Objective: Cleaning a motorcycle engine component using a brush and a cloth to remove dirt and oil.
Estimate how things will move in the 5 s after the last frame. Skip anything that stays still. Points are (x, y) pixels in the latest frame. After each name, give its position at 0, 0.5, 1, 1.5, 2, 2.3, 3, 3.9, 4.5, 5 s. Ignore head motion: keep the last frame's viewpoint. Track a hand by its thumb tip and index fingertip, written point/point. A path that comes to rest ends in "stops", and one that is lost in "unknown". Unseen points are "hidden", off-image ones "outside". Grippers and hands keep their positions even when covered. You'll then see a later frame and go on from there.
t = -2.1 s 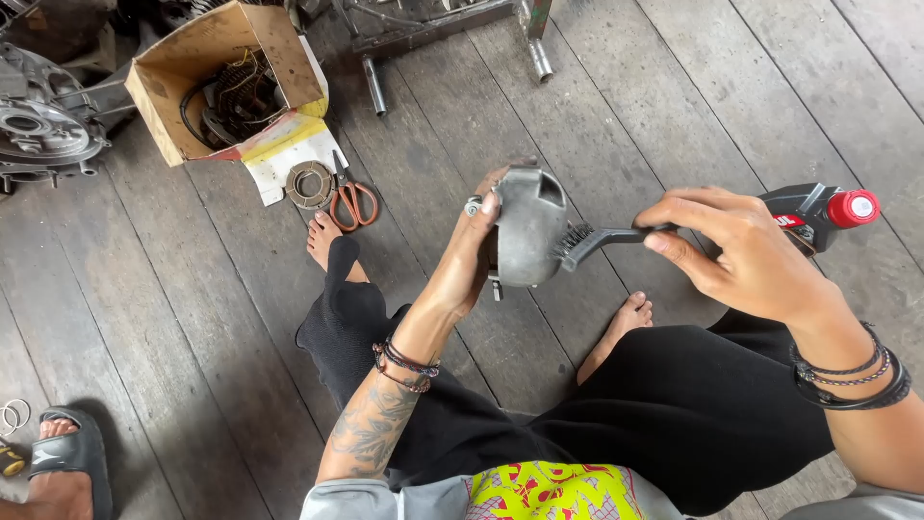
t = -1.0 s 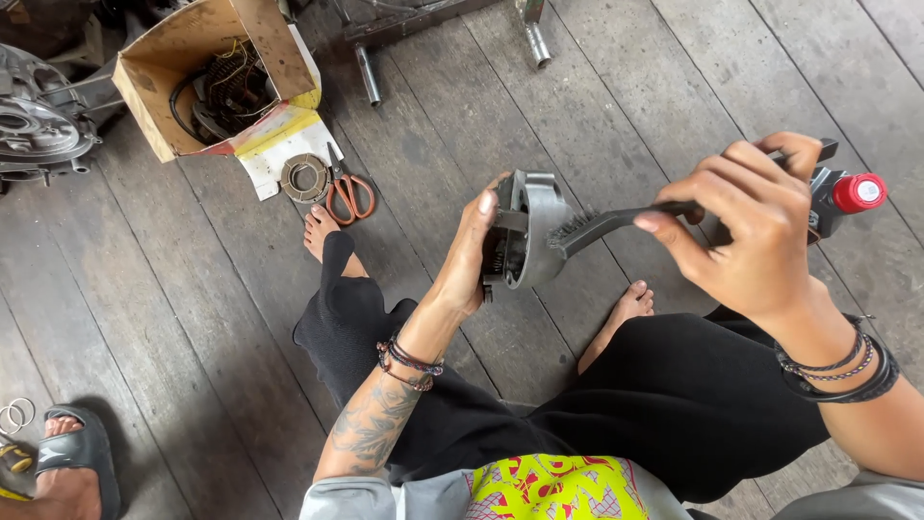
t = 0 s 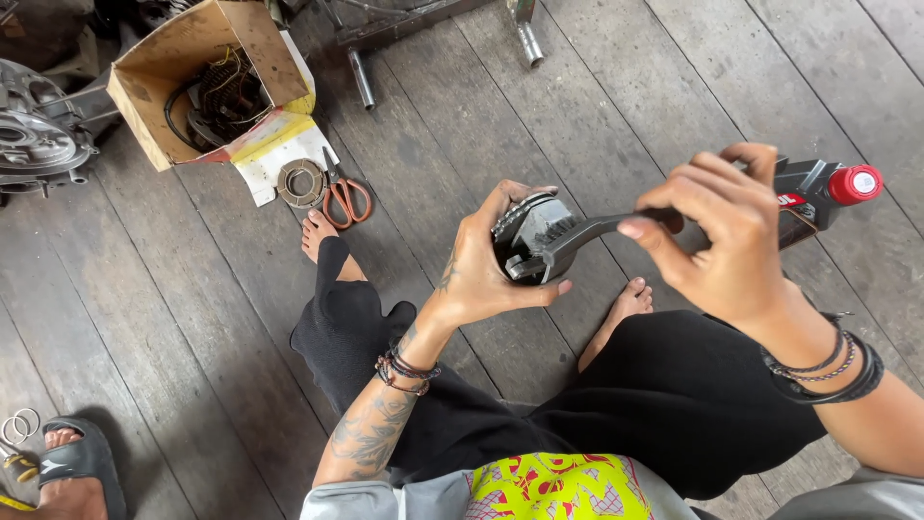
gray domed metal engine component: (533, 238) (522, 236) (527, 238) (518, 238) (517, 254) (516, 252) (514, 255) (495, 209) (489, 214) (486, 210)
black cleaning brush: (657, 220) (667, 198) (670, 198) (712, 189) (697, 238) (708, 226) (699, 244) (652, 210) (595, 277) (596, 264)
left hand: (567, 285)/(545, 208) (558, 277)/(531, 203) (562, 278)/(539, 204) (543, 284)/(539, 208) (553, 287)/(519, 218) (556, 275)/(530, 204) (557, 268)/(533, 212) (412, 177)/(483, 167) (417, 168)/(500, 167) (424, 155)/(503, 155)
right hand: (613, 223)/(644, 222) (635, 205)/(652, 199) (633, 206)/(654, 201) (671, 188)/(703, 199) (649, 245)/(680, 240) (652, 231)/(692, 239) (643, 236)/(695, 253) (645, 215)/(632, 213) (587, 284)/(579, 272) (595, 268)/(585, 266)

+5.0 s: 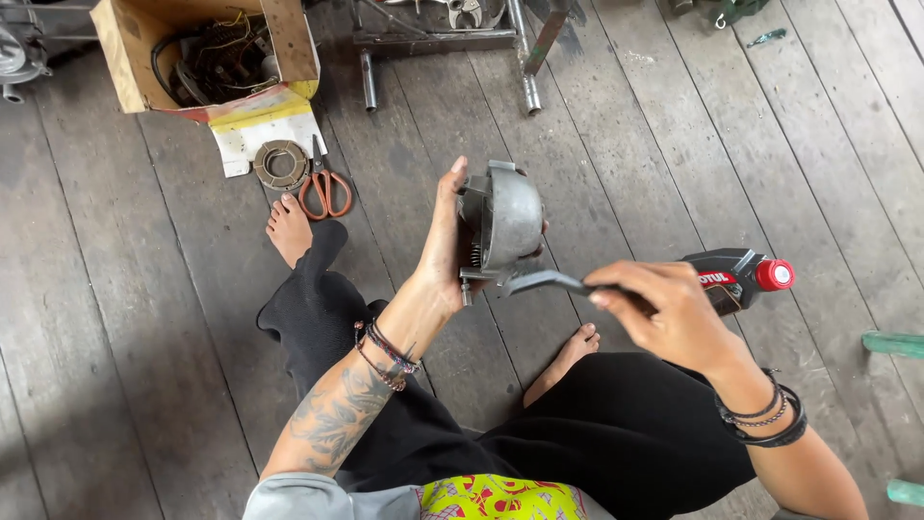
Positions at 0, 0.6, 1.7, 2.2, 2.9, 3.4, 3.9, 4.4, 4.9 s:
black cleaning brush: (595, 289) (578, 281) (599, 274) (588, 273) (612, 260) (595, 278) (566, 294) (627, 271) (641, 255)
left hand: (461, 156)/(525, 175) (473, 160)/(509, 197) (450, 166)/(509, 179) (461, 174)/(507, 186) (465, 173)/(521, 187) (467, 180)/(510, 195) (461, 168)/(505, 185) (471, 176)/(499, 179) (482, 187)/(525, 188)
right hand: (594, 293)/(584, 290) (577, 285)/(567, 282) (594, 278)/(587, 281) (584, 278)/(578, 277) (603, 264)/(598, 263) (586, 281)/(579, 281) (564, 293)/(547, 291) (619, 282)/(605, 272) (628, 267)/(621, 251)

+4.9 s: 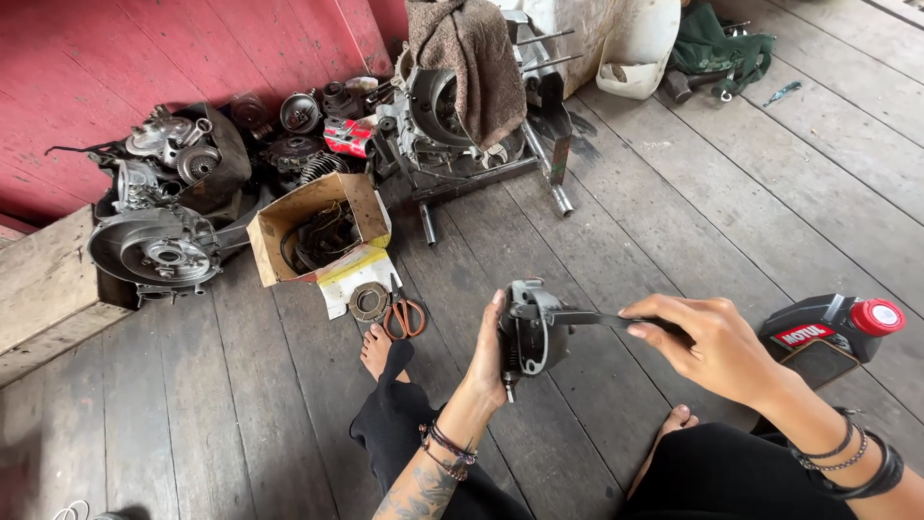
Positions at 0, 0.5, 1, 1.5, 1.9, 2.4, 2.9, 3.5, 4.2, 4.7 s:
gray domed metal engine component: (531, 328) (531, 320) (521, 318) (518, 316) (513, 313) (516, 317) (504, 316) (527, 327) (524, 327) (534, 321)
black cleaning brush: (642, 322) (623, 350) (645, 340) (616, 360) (626, 336) (626, 338) (584, 398) (607, 376) (607, 379) (590, 411)
left hand: (498, 291)/(540, 284) (504, 295)/(521, 274) (492, 294)/(507, 271) (485, 294)/(507, 270) (477, 293)/(502, 271) (480, 292)/(508, 273) (477, 323)/(496, 263) (506, 327)/(534, 275) (490, 302)/(537, 275) (499, 288)/(532, 309)
right hand: (633, 335)/(624, 322) (623, 355)/(631, 353) (642, 343)/(642, 337) (612, 370)/(610, 359) (626, 346)/(622, 341) (623, 350)/(616, 340) (580, 384)/(578, 417) (601, 359)/(596, 390) (600, 366)/(598, 395) (583, 400)/(588, 430)

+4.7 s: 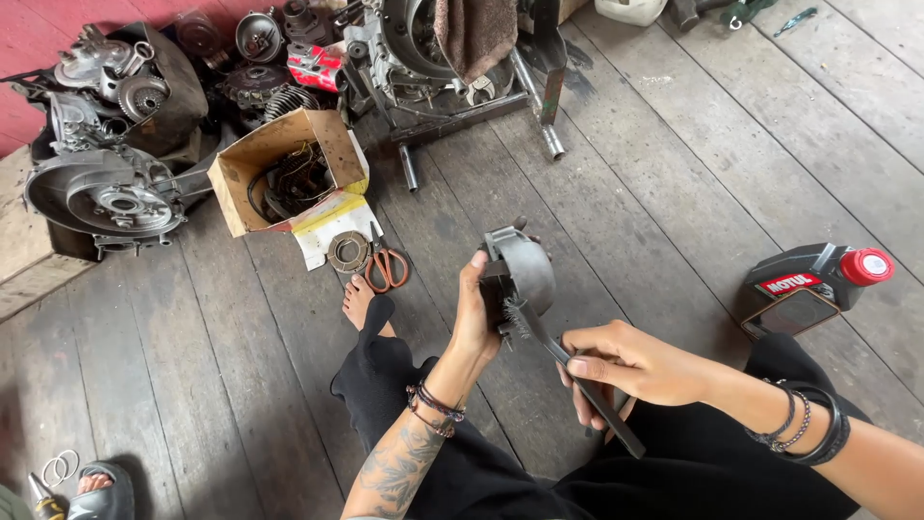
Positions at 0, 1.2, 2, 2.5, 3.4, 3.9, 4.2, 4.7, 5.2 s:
gray domed metal engine component: (518, 277) (518, 286) (510, 286) (509, 283) (512, 284) (514, 290) (525, 296) (545, 311) (537, 307)
black cleaning brush: (575, 374) (602, 337) (592, 360) (604, 338) (621, 315) (628, 313) (628, 300) (641, 305) (645, 286)
left hand: (482, 242)/(517, 263) (524, 268)/(533, 240) (500, 266)/(523, 229) (499, 269)/(525, 231) (500, 291)/(530, 245) (509, 315)/(533, 248) (531, 334)/(549, 264) (553, 346)/(576, 276) (538, 332)/(565, 270)
right hand: (568, 363)/(572, 393) (597, 328)/(586, 354) (582, 355)/(592, 375) (595, 331)/(597, 352) (615, 319)/(617, 343) (624, 320)/(624, 343) (635, 310)/(639, 326) (634, 312)/(636, 318) (644, 299)/(640, 307)

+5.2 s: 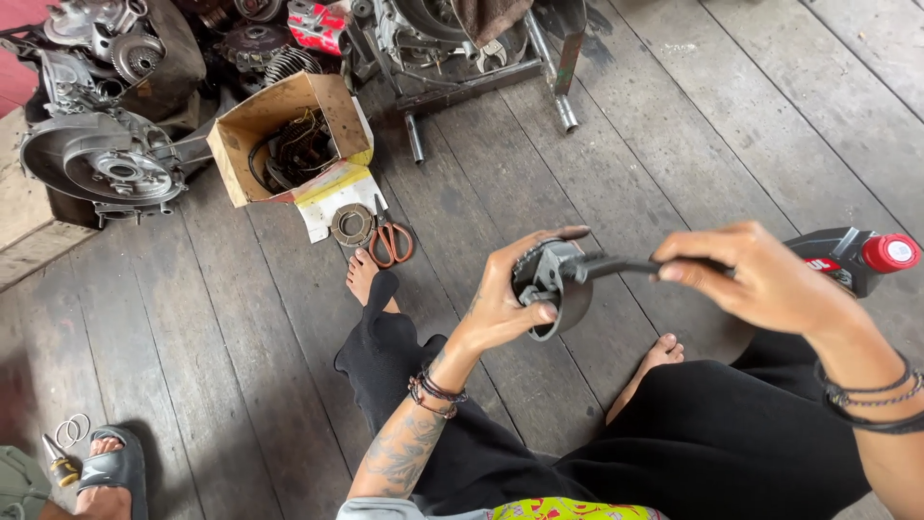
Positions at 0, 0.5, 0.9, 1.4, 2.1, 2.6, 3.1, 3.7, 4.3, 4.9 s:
gray domed metal engine component: (552, 287) (554, 292) (553, 292) (552, 287) (547, 285) (529, 281) (532, 280) (505, 260) (476, 249) (470, 264)
black cleaning brush: (664, 267) (646, 271) (646, 273) (683, 243) (707, 218) (693, 237) (686, 259) (683, 206) (586, 265) (582, 319)
left hand: (554, 314)/(582, 249) (559, 312)/(589, 245) (556, 319)/(586, 253) (555, 319)/(582, 255) (547, 320)/(574, 250) (542, 294)/(526, 240) (563, 308)/(526, 254) (489, 243)/(504, 225) (452, 218)/(487, 227) (450, 238)/(483, 247)
right hand: (663, 280)/(658, 288) (668, 268)/(664, 277) (659, 277)/(652, 283) (657, 267)/(649, 267) (673, 245)/(667, 234) (671, 265)/(675, 257) (669, 291)/(680, 286) (690, 222)/(679, 229) (596, 278)/(594, 265) (544, 81)/(554, 79)

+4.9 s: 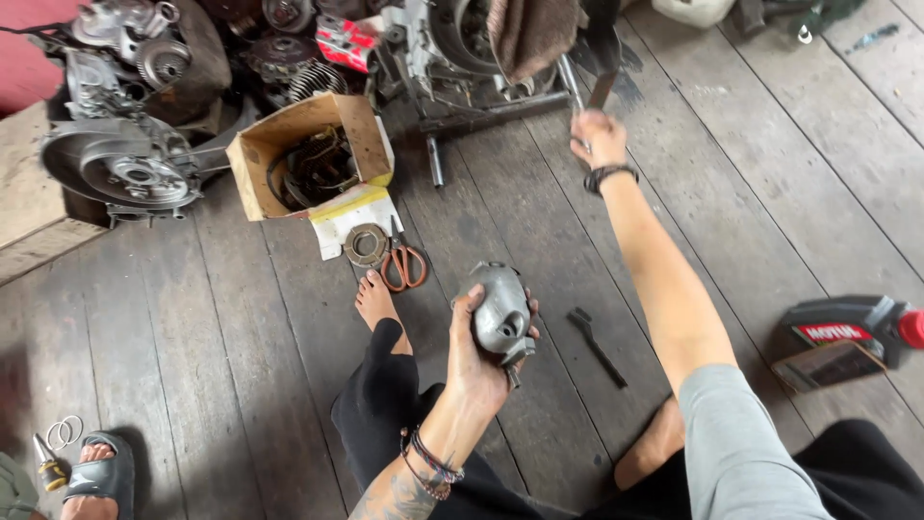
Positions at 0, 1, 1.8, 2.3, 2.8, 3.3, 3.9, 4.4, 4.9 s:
gray domed metal engine component: (500, 313) (524, 296) (584, 369) (594, 358) (579, 361) (584, 354) (603, 370) (536, 310) (517, 314)
brown cloth rag: (531, 35) (730, 104) (679, 343) (670, 340) (773, 364) (638, 376) (656, 334) (679, 275) (746, 151)
left hand: (482, 287)/(512, 295) (514, 273)/(534, 273) (618, 408)/(606, 319) (631, 405)/(607, 317) (614, 412)/(581, 307) (621, 391)/(585, 302) (638, 399)/(603, 314) (518, 291)/(551, 262) (495, 299)/(527, 278)
right hand: (579, 118)/(589, 116) outside (645, 381)/(674, 360) (652, 374)/(671, 350) (787, 369)/(813, 351) (634, 364)/(653, 357) (630, 374)/(681, 371) (740, 195)/(725, 202) (832, 100)/(841, 93)

